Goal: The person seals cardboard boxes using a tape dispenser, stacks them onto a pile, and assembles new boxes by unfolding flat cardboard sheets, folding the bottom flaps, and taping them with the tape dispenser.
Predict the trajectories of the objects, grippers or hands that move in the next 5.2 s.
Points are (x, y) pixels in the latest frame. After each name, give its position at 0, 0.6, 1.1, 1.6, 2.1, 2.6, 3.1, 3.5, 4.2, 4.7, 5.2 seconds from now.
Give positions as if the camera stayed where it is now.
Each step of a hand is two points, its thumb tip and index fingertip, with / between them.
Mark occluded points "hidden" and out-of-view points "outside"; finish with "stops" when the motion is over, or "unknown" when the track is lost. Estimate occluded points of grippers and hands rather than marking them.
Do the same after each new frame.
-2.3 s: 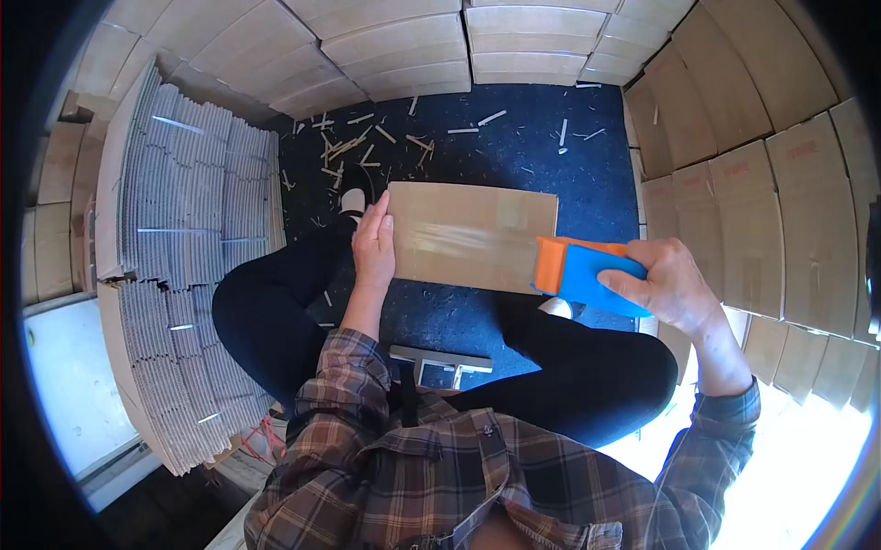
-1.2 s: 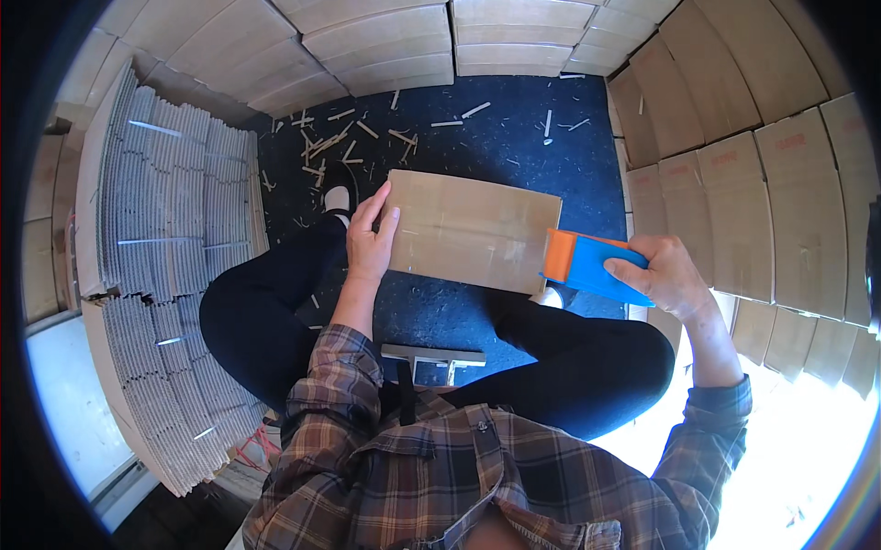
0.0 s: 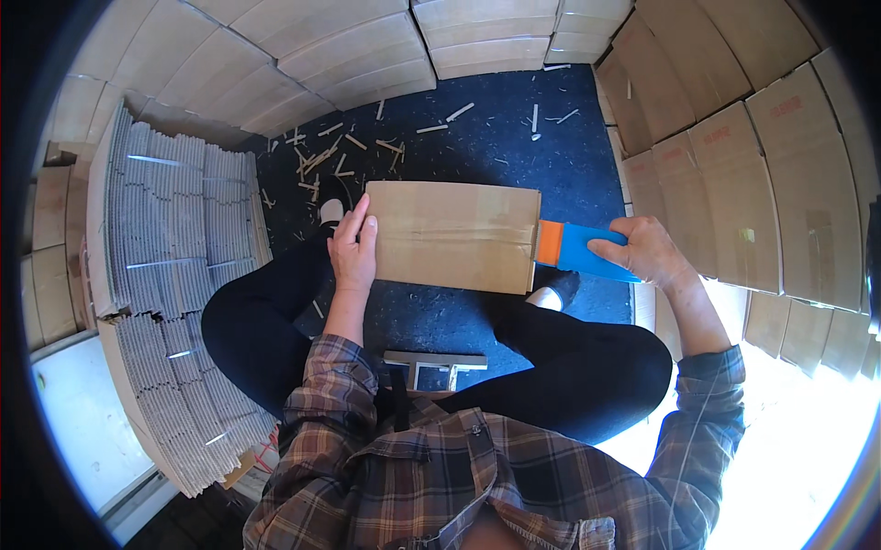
cardboard box: (453, 236) (451, 229) (448, 230) (455, 227) (450, 225) (453, 227) (456, 222) (456, 226) (453, 226) (461, 219) (536, 279)
blue and orange tape dispenser: (585, 250) (586, 245) (583, 252) (618, 266) (571, 245) (572, 205) (567, 236) stops
left hand: (373, 221)/(366, 198) (520, 217)/(524, 176) (532, 262)/(555, 201) (529, 260)/(557, 207) (531, 260)/(559, 202) (560, 268)/(566, 200) (543, 221)/(543, 176) (447, 214)/(424, 165) (386, 202)/(378, 186) (384, 194)/(412, 198) (318, 303)/(336, 228)
right hand: (596, 246)/(613, 246) (593, 240)/(610, 241) (593, 246)/(609, 248) (624, 263)/(636, 268) (573, 239)/(590, 236) (559, 214)/(571, 209) (519, 218)/(545, 189) (522, 213)/(554, 187) (507, 221)/(543, 186) (525, 206)/(533, 198) (607, 476)/(696, 337)

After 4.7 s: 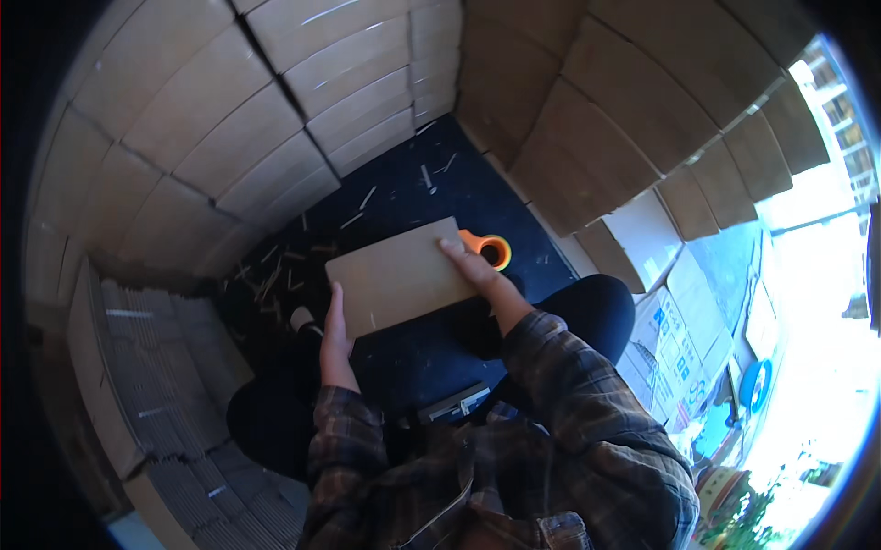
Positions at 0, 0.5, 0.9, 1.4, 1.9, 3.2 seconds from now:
cardboard box: (401, 278) (510, 270) (716, 326) (698, 276) (653, 256) (661, 229)
left hand: (334, 285)/(356, 282) (328, 359)/(316, 308) (615, 412)/(626, 322) (636, 341)/(652, 282) (613, 347)/(620, 304) (558, 271)/(565, 231)
right hand: (442, 242)/(446, 237) (587, 340)/(586, 232) (717, 388)/(709, 369) (721, 308)/(708, 299) (686, 262)/(679, 281) (652, 282)/(682, 263)

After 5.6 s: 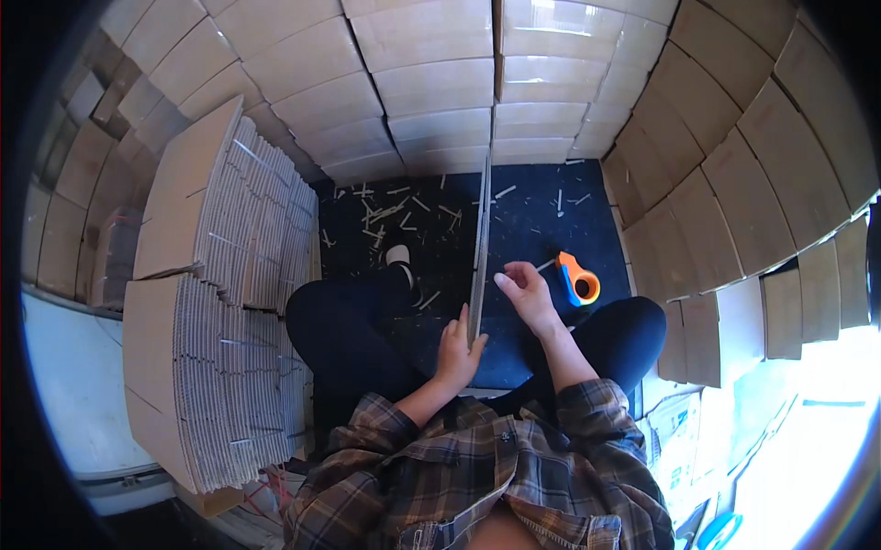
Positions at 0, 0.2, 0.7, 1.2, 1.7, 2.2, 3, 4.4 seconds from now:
cardboard box: (480, 254) (484, 255) (487, 258) (499, 258) (492, 265) (489, 263) (492, 269) (476, 269)
left hand: (478, 334)/(458, 303) (495, 350)/(470, 311) (490, 239)/(468, 223) (464, 262)/(461, 236) (478, 310)/(478, 282) (505, 295)/(486, 305) (512, 300)/(498, 247) (451, 268)/(430, 237)
right hand: (497, 279)/(506, 267) (476, 283)/(497, 271) (486, 285)/(506, 286) (533, 269)/(539, 277) (530, 250)/(535, 258) (533, 251)/(540, 248) (507, 239)/(500, 237) (488, 261)/(524, 238)

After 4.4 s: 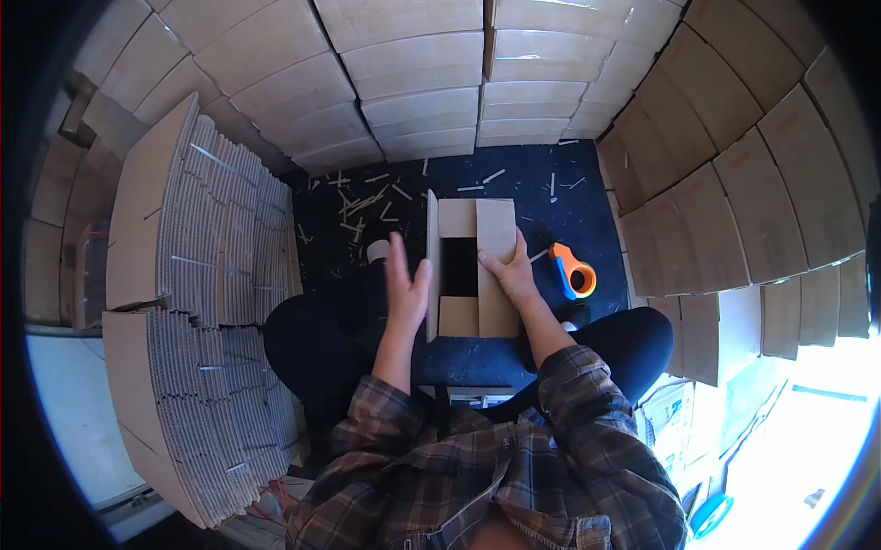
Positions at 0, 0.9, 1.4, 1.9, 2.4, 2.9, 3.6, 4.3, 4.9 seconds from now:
blue and orange tape dispenser: (573, 272) (573, 272) (573, 272) (576, 276) (576, 200) (463, 192) (446, 220) (440, 223) (469, 213)
cardboard box: (474, 267) (484, 267) (484, 266) (481, 268) (485, 266) (487, 269) (504, 270) (503, 274) (506, 267)
left hand: (446, 267)/(423, 233) (493, 284)/(477, 247) (494, 288)/(478, 250) (493, 294)/(478, 255) (505, 289)/(487, 254) (538, 297)/(494, 254) (565, 296)/(540, 256) stops
right hand: (486, 256)/(524, 229) (494, 254)/(523, 234) (494, 255)/(524, 235) (558, 288)/(578, 286) (584, 204)/(590, 212) (488, 211)/(465, 173) (448, 215)/(449, 210) (446, 219)/(450, 217) (462, 225)/(470, 212)

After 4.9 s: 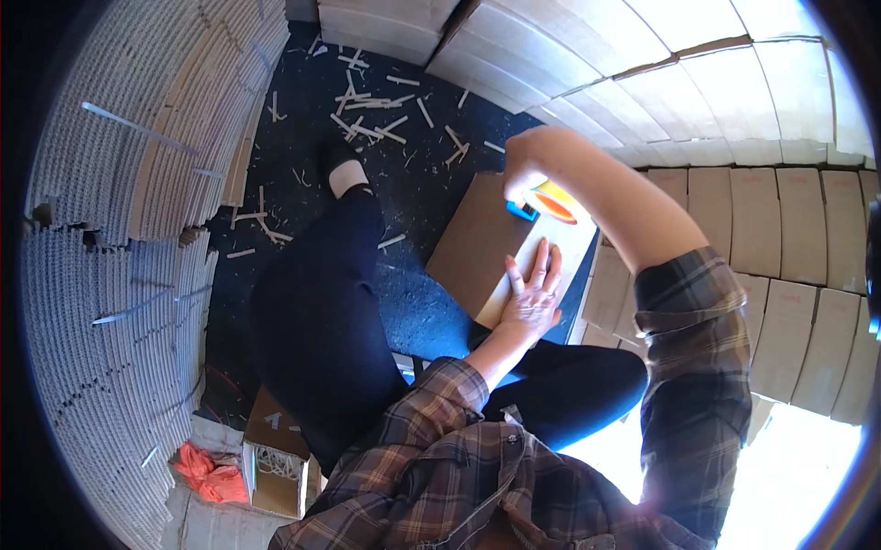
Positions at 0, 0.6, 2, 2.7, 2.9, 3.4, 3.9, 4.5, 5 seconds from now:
blue and orange tape dispenser: (540, 202) (608, 226) (590, 262) (576, 273) (587, 293) (603, 347) (562, 340) (563, 315) (550, 307)
cardboard box: (509, 254) (513, 251) (524, 255) (522, 251) (523, 251) (548, 259) (548, 259) (548, 259) (525, 249)
left hand: (556, 313)/(553, 263) (544, 307)/(539, 248) (516, 301)/(522, 239) (531, 297)/(526, 236) (529, 287)/(524, 234) (548, 293)/(551, 293) (508, 284)/(511, 287) (429, 229)/(430, 232) (446, 242)/(444, 242)
right hand: (521, 209)/(526, 193) (607, 241)/(587, 205) (577, 279)/(575, 251) (562, 288)/(559, 258) (578, 306)/(583, 272) (585, 368)/(616, 322) (567, 345)/(558, 329) (563, 314)/(566, 307) (546, 304)/(559, 300)

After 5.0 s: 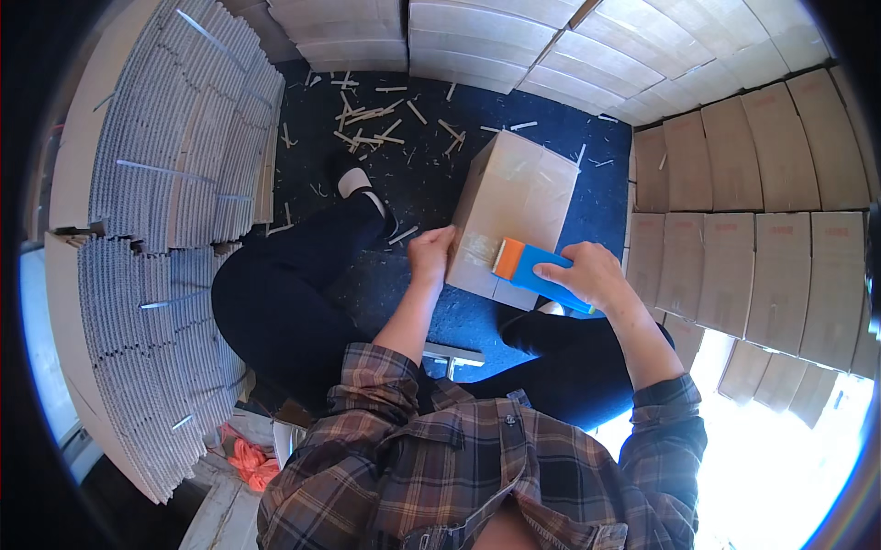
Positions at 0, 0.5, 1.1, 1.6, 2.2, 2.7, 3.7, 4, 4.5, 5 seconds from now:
blue and orange tape dispenser: (541, 272) (542, 272) (535, 269) (548, 281) (596, 294) (550, 274) (544, 254) (565, 199) (564, 225) (583, 133)
cardboard box: (512, 217) (513, 218) (521, 221) (525, 225) (520, 223) (515, 219) (488, 214) (493, 217) (483, 225) (500, 218)
left hand: (449, 227)/(450, 228) (440, 234)/(449, 230) (488, 287)/(473, 211) (483, 284)/(468, 206) (475, 283)/(457, 205) (473, 285)/(456, 205) (430, 213)/(452, 224) (463, 149)/(474, 149) (463, 154)/(474, 175) (436, 263)/(443, 270)
right hand: (539, 270)/(562, 268) (541, 270)/(564, 267) (533, 266)/(554, 259) (555, 285)/(568, 275) (600, 296)/(609, 285) (546, 271)/(560, 266) (536, 238)/(535, 244) (549, 184)/(554, 193) (532, 200)/(535, 203) (560, 138)/(580, 147)

